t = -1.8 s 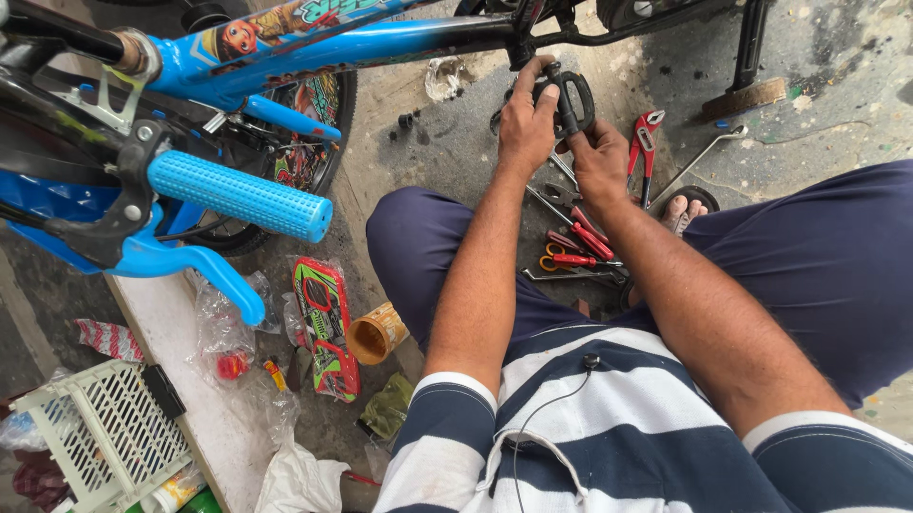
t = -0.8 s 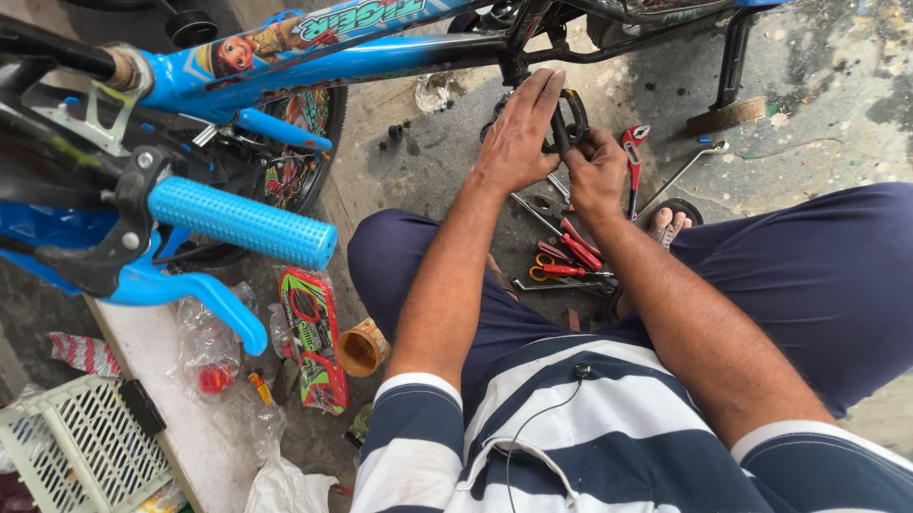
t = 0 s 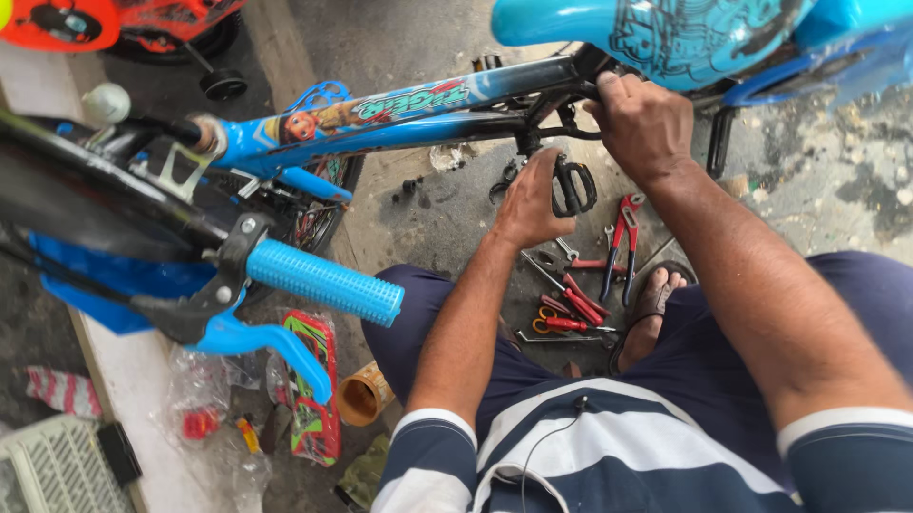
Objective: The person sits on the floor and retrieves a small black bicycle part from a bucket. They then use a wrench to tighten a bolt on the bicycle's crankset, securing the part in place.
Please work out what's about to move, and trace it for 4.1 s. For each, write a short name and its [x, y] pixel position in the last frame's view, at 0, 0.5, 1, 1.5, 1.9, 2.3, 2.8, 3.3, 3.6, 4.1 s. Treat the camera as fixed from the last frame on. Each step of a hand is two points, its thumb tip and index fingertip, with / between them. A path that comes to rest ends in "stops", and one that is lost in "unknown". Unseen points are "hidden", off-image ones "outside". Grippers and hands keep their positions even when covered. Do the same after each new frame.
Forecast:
blue children's bicycle: [414, 125] [413, 132] [417, 150] [409, 146] [408, 146] [413, 149] [408, 142] stops
black bicycle pedal: [572, 188] [558, 212] [539, 212] [527, 197] [530, 196] [527, 194] [520, 184] [521, 182] [522, 183] [528, 187]
left hand: [571, 215]/[555, 144] [562, 248]/[543, 173] [542, 257]/[534, 171] [536, 244]/[517, 159] [542, 242]/[523, 158] [540, 241]/[520, 156] [533, 230]/[510, 147] [533, 229]/[509, 147] [536, 232]/[511, 145] [533, 242]/[515, 148]
right hand: [579, 102]/[608, 91] [579, 117]/[606, 115] [577, 118]/[589, 105] [582, 186]/[589, 174] [553, 235]/[559, 227] [552, 261]/[536, 234] [561, 260]/[565, 234] [566, 254]/[558, 240] [559, 239]/[559, 233] [541, 223]/[560, 221]

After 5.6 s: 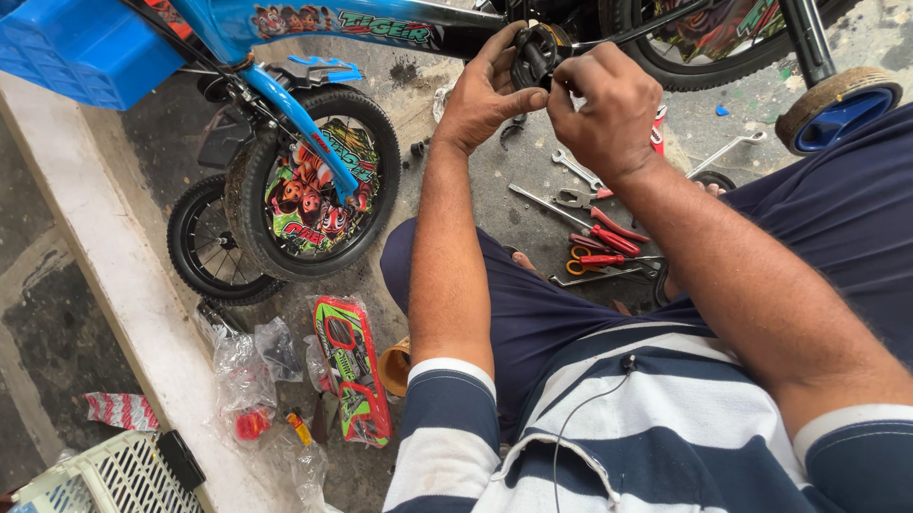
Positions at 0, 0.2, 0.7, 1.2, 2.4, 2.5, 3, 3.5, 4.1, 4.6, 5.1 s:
right hand: [558, 80]/[564, 78] [553, 92]/[557, 84] [556, 121]/[553, 72] [567, 130]/[552, 76] [576, 137]/[543, 64] [576, 139]/[543, 62] [567, 133]/[549, 79] [587, 119]/[545, 63] [572, 122]/[559, 82] [573, 115]/[564, 80] [571, 108]/[566, 84]

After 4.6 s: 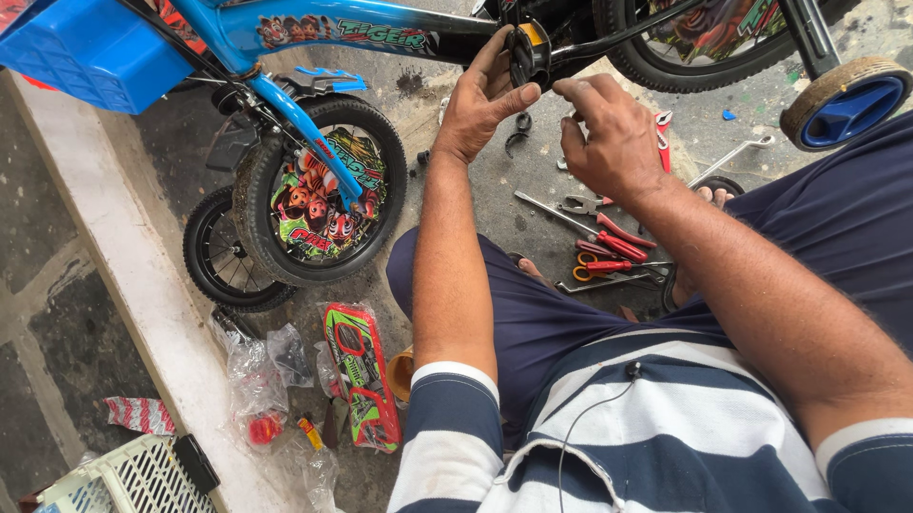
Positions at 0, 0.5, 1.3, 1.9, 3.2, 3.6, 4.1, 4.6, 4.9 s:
blue children's bicycle: [407, 38] [406, 40] [417, 41] hidden [399, 75] [404, 62] [413, 54] [471, 63] [475, 30]
black bicycle pedal: [529, 54] [529, 56] [529, 59] hidden [567, 89] [578, 104] [624, 138] [655, 113] [649, 98]
right hand: [569, 119]/[560, 85] [568, 113]/[561, 89] [571, 85]/[566, 68] [675, 147]/[677, 134] [553, 106]/[569, 88] [576, 114]/[583, 100] [637, 145]/[630, 124] [686, 109]/[655, 97] [682, 95]/[653, 85]

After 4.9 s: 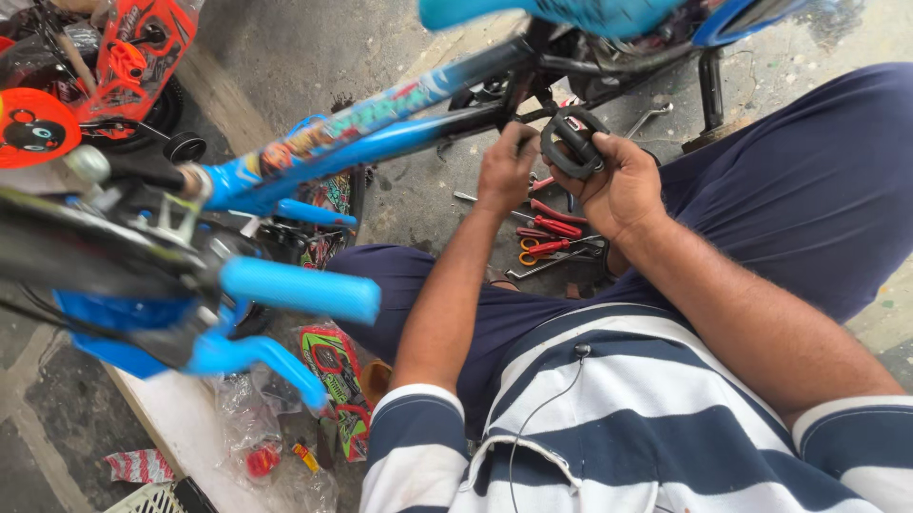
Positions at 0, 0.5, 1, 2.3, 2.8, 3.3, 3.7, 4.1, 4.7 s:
blue children's bicycle: [392, 131] [405, 116] stops
black bicycle pedal: [573, 141] [504, 140] [485, 185] hidden hidden [495, 206] [496, 208] [499, 209] [485, 219]
small metal washers: hidden [572, 170] [560, 177] hidden hidden [522, 171] [527, 175] [525, 179] hidden
left hand: [538, 138]/[535, 136] [499, 145]/[500, 126] [482, 180]/[515, 170] [540, 195]/[544, 172] [546, 196]/[540, 183] [518, 176]/[517, 169] [514, 181]/[521, 170] [516, 181]/[523, 176] [492, 186]/[506, 184]
right hand: [603, 137]/[575, 129] [613, 106]/[539, 145] [623, 105]/[522, 153] [604, 114]/[508, 152] [603, 118]/[517, 136] [534, 175]/[526, 163] [537, 174]/[531, 163] [534, 188]/[528, 168] [514, 190]/[512, 175]

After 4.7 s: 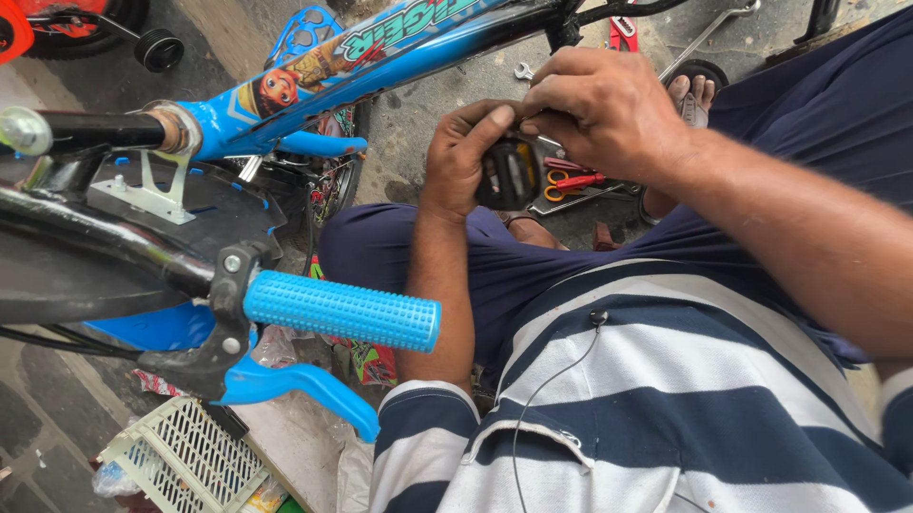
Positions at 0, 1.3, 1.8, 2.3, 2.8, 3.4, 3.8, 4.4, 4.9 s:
black bicycle pedal: [509, 174] [475, 76] stops
left hand: [506, 118]/[522, 116] [521, 120]/[526, 114] [527, 70]/[519, 62] [529, 104]/[530, 87] [535, 107]/[527, 96] [534, 110]/[526, 94] [535, 110]/[531, 95] [528, 114]/[524, 90] [533, 112]/[528, 84]
right hand: [535, 126]/[533, 107] [556, 119]/[553, 111] [554, 86]/[551, 74] [549, 92]/[541, 81] [549, 93]/[544, 84] [550, 100]/[544, 88] [547, 94]/[544, 89] [548, 94]/[551, 71] [545, 96]/[554, 72]

